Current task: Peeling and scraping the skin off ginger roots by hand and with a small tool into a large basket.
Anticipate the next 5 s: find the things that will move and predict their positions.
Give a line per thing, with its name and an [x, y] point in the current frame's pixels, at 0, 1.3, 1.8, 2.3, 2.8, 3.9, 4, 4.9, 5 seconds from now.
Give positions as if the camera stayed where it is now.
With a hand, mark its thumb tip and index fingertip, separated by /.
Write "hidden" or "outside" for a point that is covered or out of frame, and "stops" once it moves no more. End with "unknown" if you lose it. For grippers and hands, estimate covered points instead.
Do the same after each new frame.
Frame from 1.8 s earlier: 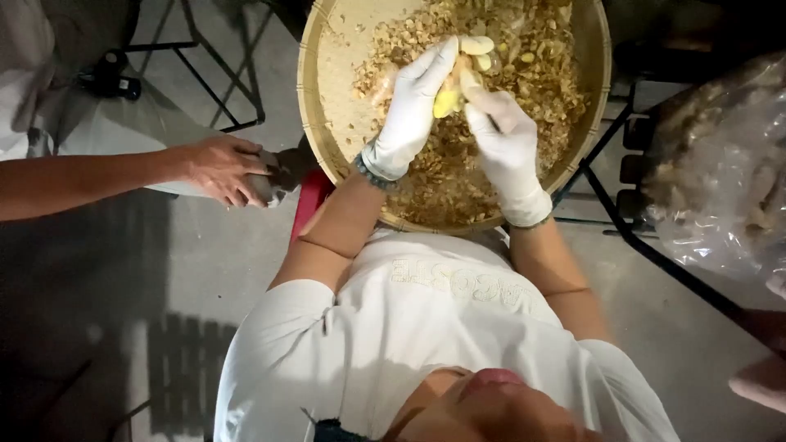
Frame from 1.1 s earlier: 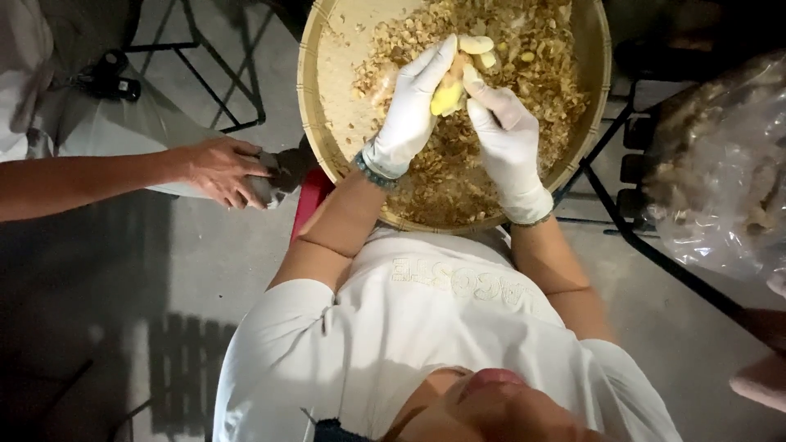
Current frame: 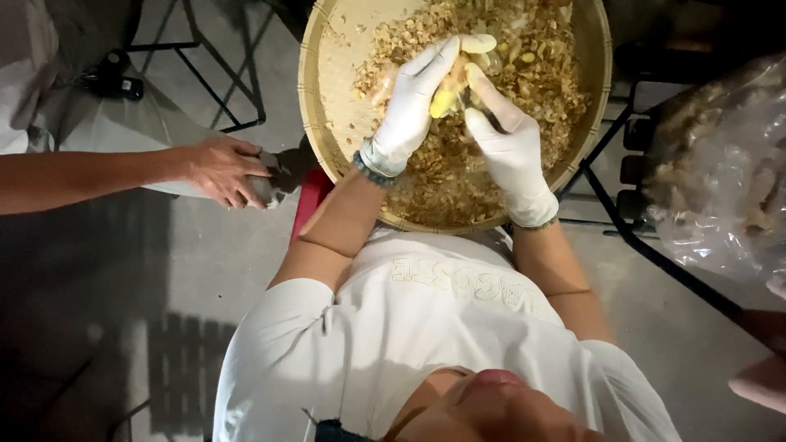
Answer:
partly peeled ginger root: [456, 75] [459, 79] [457, 80] [457, 85] [456, 79] [450, 85] [451, 86] [451, 93] [450, 95]
small metal peeling knife: [473, 104] [462, 99] [474, 96] hidden hidden [457, 111] stops
left hand: [454, 46]/[486, 45] [457, 47]/[490, 46] [456, 49]/[492, 43] [458, 53]/[489, 50] [454, 46]/[494, 46] [459, 39]/[483, 59] [462, 42]/[484, 63] [468, 50]/[480, 66] [468, 54]/[480, 59]
right hand: [468, 112]/[473, 73] [462, 109]/[469, 89] [477, 107]/[480, 67] [477, 101]/[478, 71] [469, 108]/[480, 78] [456, 123]/[459, 86] [458, 122]/[462, 90] [459, 116]/[466, 102] [467, 115]/[467, 91]

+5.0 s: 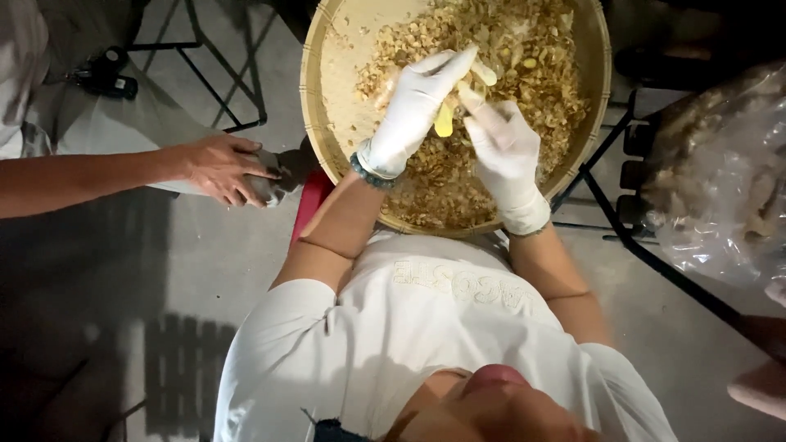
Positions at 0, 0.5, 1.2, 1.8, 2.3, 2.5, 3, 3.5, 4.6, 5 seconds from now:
small metal peeling knife: [459, 118] [463, 123] [465, 121] [468, 113] [463, 128] [461, 128] [464, 126] [477, 115] [469, 117] [462, 124]
left hand: [471, 58]/[483, 63] [475, 57]/[484, 79] [475, 52]/[482, 80] [472, 53]/[481, 80] [469, 60]/[476, 74] [468, 60]/[469, 82] [468, 58]/[471, 77] [476, 55]/[484, 79] [467, 46]/[486, 86] [472, 50]/[494, 87]
right hand: [469, 119]/[470, 94] [459, 132]/[460, 100] [466, 134]/[463, 94] [472, 119]/[469, 91] [458, 140]/[457, 108] [469, 134]/[451, 135] [461, 138]/[457, 100] [480, 122]/[469, 93] [468, 131]/[469, 90] [459, 134]/[458, 106]

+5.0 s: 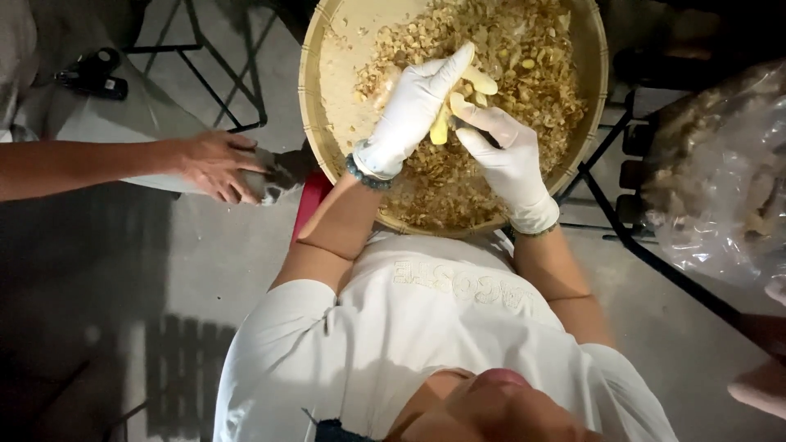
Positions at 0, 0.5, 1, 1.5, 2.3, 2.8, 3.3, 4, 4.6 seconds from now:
partly peeled ginger root: [453, 99] [460, 105] [473, 106] [450, 81] [458, 75] [463, 81] stops
small metal peeling knife: [461, 123] [466, 123] [480, 109] [496, 92] [468, 105] [471, 109] [484, 101] [478, 101] [472, 101]
left hand: [469, 49]/[491, 86] [479, 58]/[497, 92] [479, 59]/[509, 84] [444, 49]/[457, 24] [453, 44]/[488, 35] [459, 52]/[486, 52] [458, 50]/[486, 44] stops
right hand: [457, 133]/[456, 105] [459, 129]/[467, 120] [487, 120]/[504, 124] [491, 93]/[501, 66] [468, 117]/[472, 78] [465, 112]/[472, 98] [479, 116]/[493, 68] [472, 99]/[478, 91] [475, 113]/[491, 69]

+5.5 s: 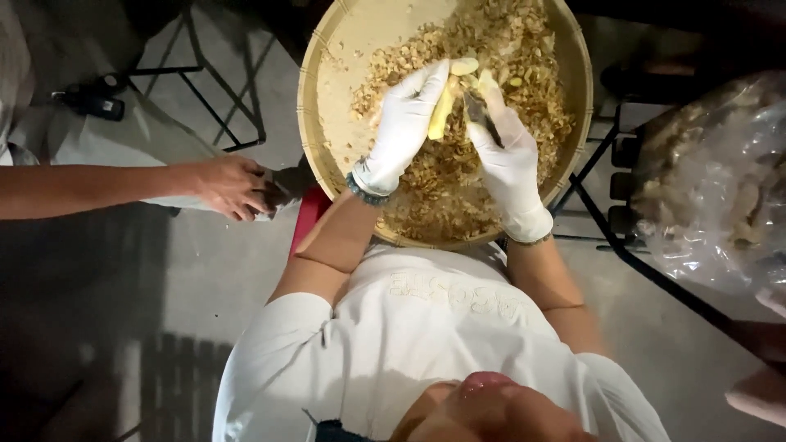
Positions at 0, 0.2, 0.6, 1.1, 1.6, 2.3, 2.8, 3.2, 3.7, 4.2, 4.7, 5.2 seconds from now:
small metal peeling knife: [475, 112] [472, 112] [463, 116] [461, 113] [463, 111] [461, 114] [467, 112] [461, 113] [478, 114] [460, 121] [471, 113] [460, 115]
left hand: [444, 68]/[473, 60] [441, 68]/[470, 62] [443, 73]/[466, 63] [447, 67]/[470, 55] [448, 70]/[467, 59] [449, 68]/[470, 65] [448, 70]/[469, 67] [450, 71]/[473, 72] [446, 67]/[474, 61] [444, 66]/[474, 69] [453, 77]/[472, 72] [438, 66]/[443, 99]
right hand: [469, 126]/[484, 82] [471, 125]/[477, 90] [460, 132]/[465, 95] [463, 120]/[464, 99] [460, 123]/[465, 87] [458, 125]/[463, 88] [467, 119]/[460, 94] [458, 122]/[459, 95] [470, 122]/[488, 73] [458, 127]/[471, 85] [461, 115]/[468, 89] [459, 126]/[469, 94]

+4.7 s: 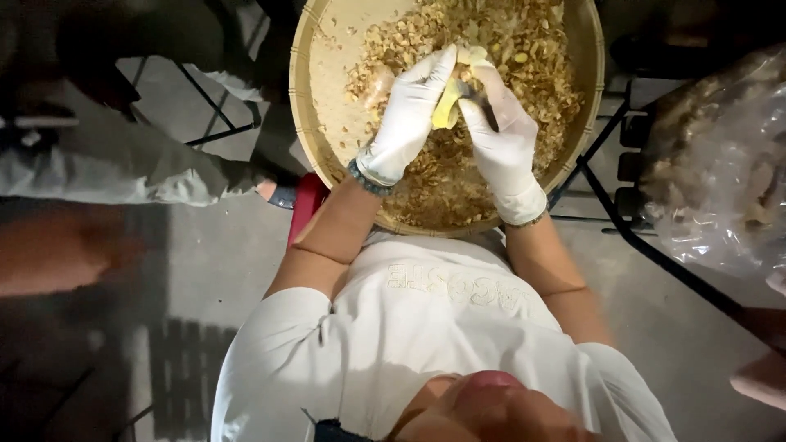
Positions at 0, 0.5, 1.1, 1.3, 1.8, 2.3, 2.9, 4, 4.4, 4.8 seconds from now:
left hand: [455, 57]/[475, 52] [438, 45]/[444, 82] [444, 53]/[476, 46] [446, 52]/[482, 45] [442, 54]/[473, 50] [443, 49]/[475, 43] [445, 54]/[478, 51] [442, 48]/[475, 48] [443, 45]/[491, 41] [441, 48]/[483, 46]
right hand: [463, 99]/[471, 71] [461, 111]/[472, 76] [458, 106]/[465, 87] [469, 108]/[476, 73] [457, 110]/[464, 84] [460, 113]/[473, 63] [465, 104]/[472, 84] [461, 107]/[466, 81] [475, 99]/[481, 61] [463, 106]/[473, 73]

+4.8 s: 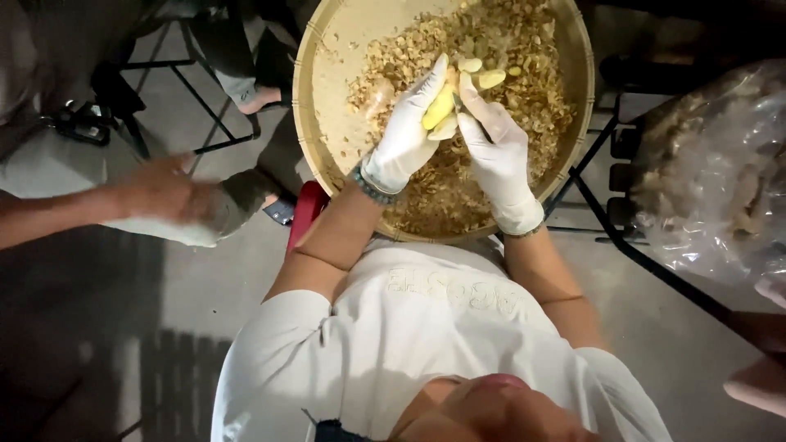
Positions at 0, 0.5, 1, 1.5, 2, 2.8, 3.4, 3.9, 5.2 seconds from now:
small metal peeling knife: [461, 106] [476, 106] [479, 104] [470, 105] [472, 110] [470, 113] [480, 110] [469, 114] [467, 107]
left hand: [439, 63]/[479, 61] [436, 59]/[481, 76] [435, 63]/[483, 57] [446, 70]/[487, 65] [438, 62]/[475, 61] [444, 64]/[489, 69] [441, 72]/[487, 74] [447, 75]/[486, 72] [454, 70]/[488, 64]
right hand: [460, 118]/[469, 87] [470, 116]/[472, 76] [475, 118]/[485, 78] [468, 113]/[476, 88] [467, 117]/[475, 81] [464, 122]/[472, 86] [477, 121]/[473, 84] [467, 123]/[472, 97] [465, 115]/[469, 91]

